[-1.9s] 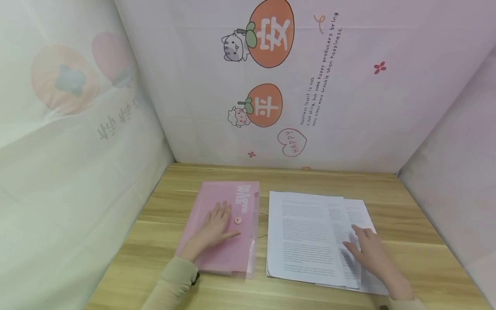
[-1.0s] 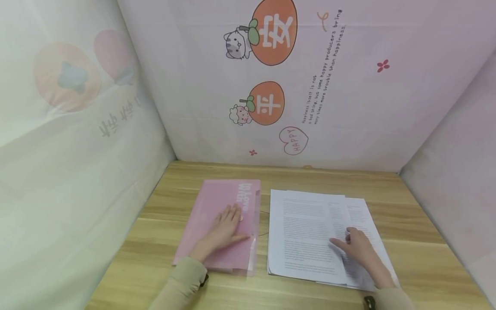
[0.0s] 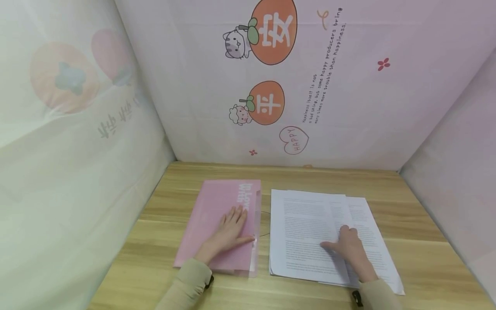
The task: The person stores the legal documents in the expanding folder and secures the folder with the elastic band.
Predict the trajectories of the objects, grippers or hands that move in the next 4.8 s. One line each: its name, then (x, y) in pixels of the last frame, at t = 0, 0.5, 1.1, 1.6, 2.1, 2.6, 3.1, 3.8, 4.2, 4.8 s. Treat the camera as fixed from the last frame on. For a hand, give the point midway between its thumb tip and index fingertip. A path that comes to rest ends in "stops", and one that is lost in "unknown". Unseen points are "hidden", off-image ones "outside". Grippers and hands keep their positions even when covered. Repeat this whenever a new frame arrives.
stack of printed documents: (305, 233) (305, 234) (305, 233) (305, 233) (304, 232) (306, 232) (306, 232) (307, 229) (310, 227) (313, 223)
left hand: (254, 223) (254, 224) (257, 225) (259, 226) (257, 223) (258, 222) (257, 220) (252, 212) (248, 208) (244, 207)
right hand: (337, 240) (337, 241) (336, 241) (341, 233) (341, 233) (344, 235) (344, 235) (345, 234) (348, 233) (353, 230)

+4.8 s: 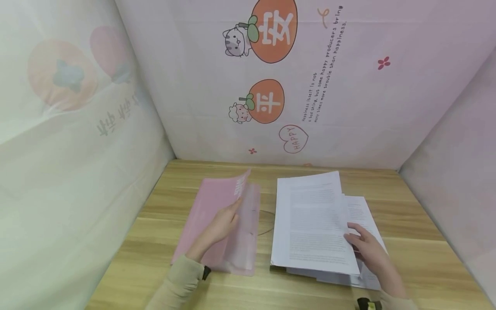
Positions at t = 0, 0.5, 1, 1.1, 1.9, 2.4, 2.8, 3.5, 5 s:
stack of printed documents: (312, 222) (303, 217) (285, 215) (282, 215) (266, 214) (262, 214) (256, 215) (251, 215) (245, 216)
right hand: (352, 229) (340, 225) (323, 222) (320, 222) (301, 218) (297, 217) (289, 217) (285, 219) (277, 218)

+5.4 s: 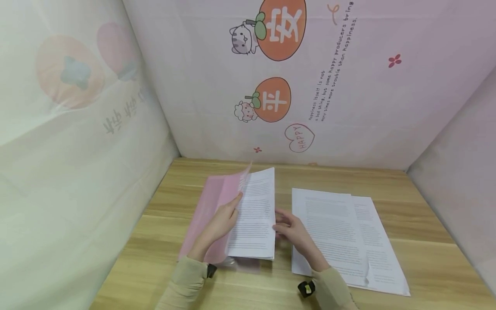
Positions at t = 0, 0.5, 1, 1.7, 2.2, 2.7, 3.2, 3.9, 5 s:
right hand: (279, 218) (271, 216) (267, 216) (262, 217) (258, 215) (256, 215) (267, 216) (298, 216) (342, 227)

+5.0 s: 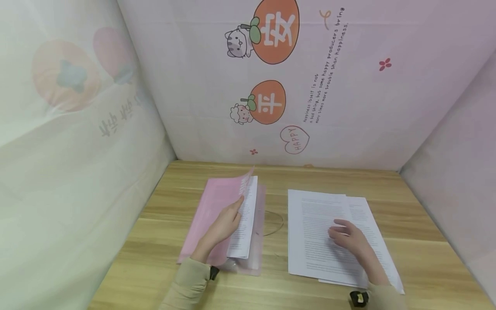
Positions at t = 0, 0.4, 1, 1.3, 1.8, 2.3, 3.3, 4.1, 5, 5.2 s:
right hand: (337, 227) (349, 229) (360, 233) (361, 236) (358, 238) (360, 242) (356, 243) (352, 243) (356, 241) (356, 240)

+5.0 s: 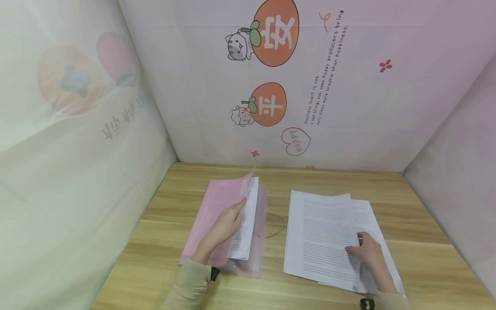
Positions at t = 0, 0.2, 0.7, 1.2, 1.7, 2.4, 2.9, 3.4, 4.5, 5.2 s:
stack of printed documents: (321, 238) (321, 237) (322, 236) (324, 230) (322, 227) (307, 224) (299, 223) (293, 223) (291, 220) (289, 218)
right hand: (358, 243) (358, 242) (356, 235) (359, 232) (357, 230) (342, 227) (335, 225) (330, 225) (325, 222) (325, 219)

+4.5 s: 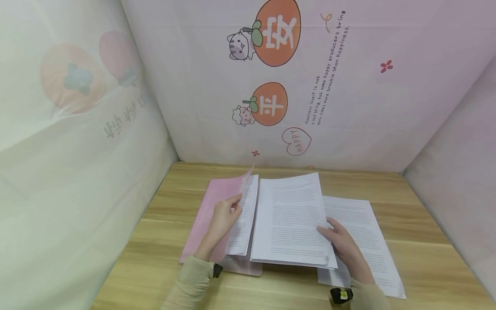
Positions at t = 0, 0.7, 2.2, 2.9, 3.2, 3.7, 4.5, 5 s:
stack of printed documents: (291, 220) (290, 218) (289, 222) (292, 218) (288, 220) (282, 219) (276, 222) (275, 220)
right hand: (326, 221) (325, 218) (325, 224) (328, 221) (325, 223) (319, 222) (308, 221) (307, 221)

